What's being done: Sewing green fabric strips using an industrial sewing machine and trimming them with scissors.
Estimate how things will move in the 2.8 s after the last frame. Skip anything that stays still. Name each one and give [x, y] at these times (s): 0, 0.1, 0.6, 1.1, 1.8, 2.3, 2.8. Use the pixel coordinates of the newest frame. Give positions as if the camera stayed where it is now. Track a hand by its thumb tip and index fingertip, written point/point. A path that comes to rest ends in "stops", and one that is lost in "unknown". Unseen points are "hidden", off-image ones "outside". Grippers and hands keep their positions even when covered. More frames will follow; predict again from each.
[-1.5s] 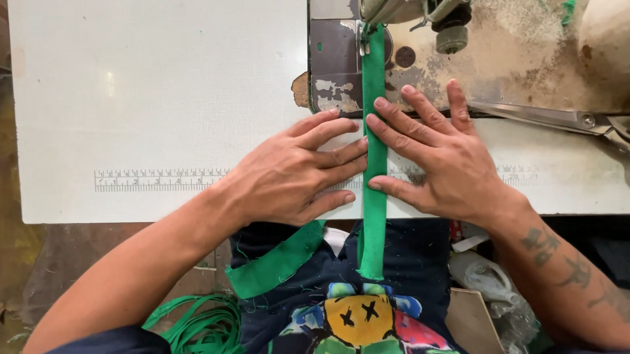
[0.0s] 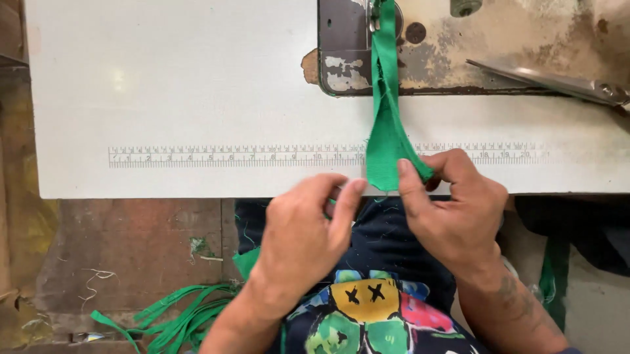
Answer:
left hand: [363, 188]/[355, 188] [385, 184]/[374, 187] [373, 191]/[379, 184] [375, 230]/[385, 178] [371, 226]/[389, 177] [375, 238]/[385, 188] unknown
right hand: [405, 165]/[419, 169] [407, 168]/[422, 179] [393, 176]/[400, 181] [395, 187]/[397, 182] [398, 184]/[400, 174] [388, 193]/[391, 180] [385, 205]/[375, 175]

